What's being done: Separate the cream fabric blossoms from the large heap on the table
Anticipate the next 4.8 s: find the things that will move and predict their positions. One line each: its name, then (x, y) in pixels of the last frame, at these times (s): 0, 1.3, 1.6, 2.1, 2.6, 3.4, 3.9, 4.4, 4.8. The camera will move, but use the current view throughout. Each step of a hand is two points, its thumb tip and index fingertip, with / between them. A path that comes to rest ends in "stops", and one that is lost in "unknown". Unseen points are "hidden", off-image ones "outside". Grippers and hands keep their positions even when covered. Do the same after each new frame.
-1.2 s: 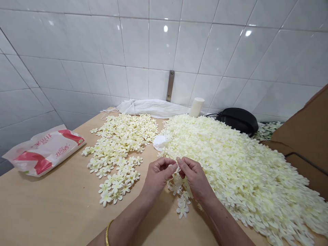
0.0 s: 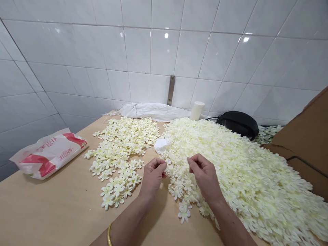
cream fabric blossom: hidden (165, 160) (166, 165) (170, 165) (170, 165) (172, 165) (175, 165) (174, 163) (171, 165)
left hand: (169, 164)/(167, 167) (167, 164)/(160, 158) (168, 165)/(162, 160) (171, 168)/(168, 160) (171, 170)/(169, 161) (173, 168)/(167, 166) (179, 168)/(173, 164) (172, 159)/(171, 165) (174, 165)/(170, 168)
right hand: (189, 159)/(191, 167) (171, 166)/(174, 161) (171, 166)/(173, 162) (183, 157)/(179, 157) (175, 167)/(173, 170) (174, 165)/(172, 165) (176, 160)/(178, 170) (176, 161)/(175, 165) (176, 164)/(173, 164)

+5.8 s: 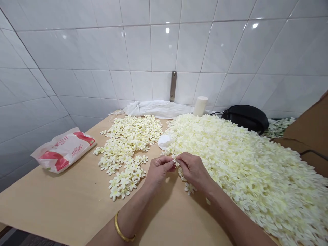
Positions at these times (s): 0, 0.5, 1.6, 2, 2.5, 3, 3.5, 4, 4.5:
cream fabric blossom: (175, 162) (175, 162) (175, 160) (154, 169) (173, 165) (179, 156) (189, 149) (195, 143) (192, 144)
left hand: (178, 162)/(176, 163) (178, 162)/(177, 163) (174, 162)/(172, 163) (156, 172)/(154, 175) (172, 167)/(171, 169) (176, 157)/(176, 160) (158, 178)/(161, 183) (160, 181)/(165, 185) (194, 145)/(193, 150)
right hand: (179, 160)/(175, 164) (178, 161)/(173, 165) (181, 156)/(180, 165) (176, 163)/(179, 173) (178, 155)/(173, 157) (178, 155)/(177, 159) (188, 148)/(187, 153) (194, 146)/(191, 142) (193, 144)/(189, 143)

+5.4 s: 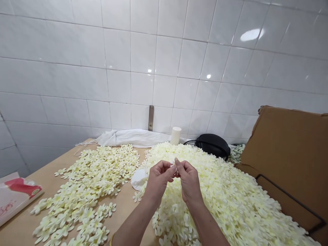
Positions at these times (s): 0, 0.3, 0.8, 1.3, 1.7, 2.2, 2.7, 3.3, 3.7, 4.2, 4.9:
cream fabric blossom: (175, 168) (176, 169) (179, 177) (173, 170) (174, 171) (173, 171) (171, 169) (174, 170) (175, 169) (183, 166) hidden
left hand: (177, 165)/(173, 171) (174, 166)/(170, 171) (173, 169)/(167, 170) (176, 173)/(171, 172) (177, 171)/(172, 173) (174, 175)/(170, 171) (174, 171)/(170, 173) (175, 167)/(171, 171) (176, 166)/(173, 176) (174, 169)/(170, 176) (161, 175)/(161, 177)
right hand: (177, 160)/(179, 172) (178, 158)/(182, 174) (177, 160)/(181, 175) (173, 168)/(174, 174) (173, 164)/(180, 175) (173, 167)/(176, 174) (173, 165)/(173, 168) (173, 168)/(180, 176) (176, 162)/(180, 176) (182, 160)/(185, 170) (185, 163)/(185, 165)

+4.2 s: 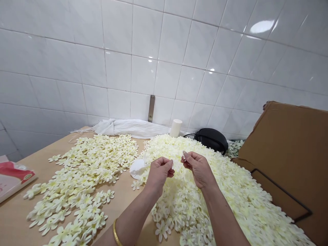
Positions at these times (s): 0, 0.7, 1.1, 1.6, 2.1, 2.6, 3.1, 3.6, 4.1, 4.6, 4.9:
cream fabric blossom: hidden (131, 238) (131, 233) (169, 168) (172, 165) (176, 163) (167, 163) (169, 164) (170, 165) (171, 166) (171, 163)
left hand: (175, 160)/(170, 166) (162, 165)/(161, 166) (129, 236)/(125, 243) (168, 162)/(167, 168) (172, 162)/(168, 166) (177, 165)/(173, 170) (169, 157)/(165, 161) (171, 162)/(165, 164) (169, 165)/(167, 166) (172, 166)/(169, 168) (172, 164)/(165, 165)
right hand: (183, 151)/(185, 161) (186, 154)/(185, 156) (184, 154)/(183, 156) (173, 156)/(172, 163) (170, 164)/(169, 163) (173, 155)/(176, 167) (175, 156)/(175, 162) (175, 156)/(171, 158) (171, 161)/(169, 166) (171, 157)/(175, 167) (173, 157)/(174, 166)

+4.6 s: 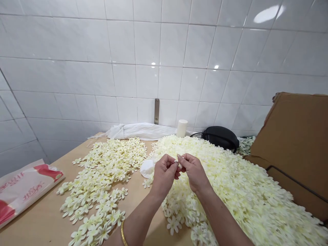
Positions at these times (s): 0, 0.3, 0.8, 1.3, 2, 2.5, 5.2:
cream fabric blossom: (178, 163) (177, 161) (179, 160) (178, 160) (175, 162) (171, 159) hidden
left hand: (179, 164)/(176, 166) (178, 161)/(172, 163) (180, 160)/(174, 162) (179, 165)/(174, 163) (180, 158)/(174, 165) (172, 153)/(169, 160) (166, 171)/(166, 183)
right hand: (177, 155)/(182, 165) (179, 155)/(182, 164) (179, 154)/(179, 160) (181, 153)/(182, 153) (178, 157)/(180, 160) (174, 158)/(175, 160) (175, 166)/(173, 170)

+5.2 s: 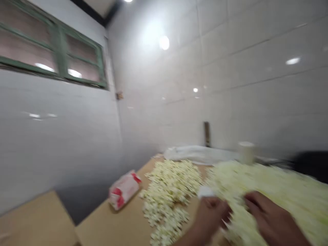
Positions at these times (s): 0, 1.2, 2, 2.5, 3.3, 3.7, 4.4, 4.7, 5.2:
cream fabric blossom: hidden (245, 232) (251, 233) (247, 228) (248, 233) (244, 234) (245, 242) (245, 234) (250, 237)
left hand: (232, 199)/(236, 218) (248, 234)/(248, 240) (249, 231)/outside (245, 230)/(244, 238) (248, 229)/(248, 238) (243, 224)/(238, 232) (241, 224)/(236, 234) (240, 224)/(235, 235) (251, 234)/(250, 245)
right hand: (244, 197)/(242, 202) (249, 230)/(253, 245) (247, 226)/(253, 240) (244, 229)/(247, 235) (248, 226)/outside (245, 229)/(255, 243) (245, 235)/outside (239, 236)/outside (249, 227)/outside

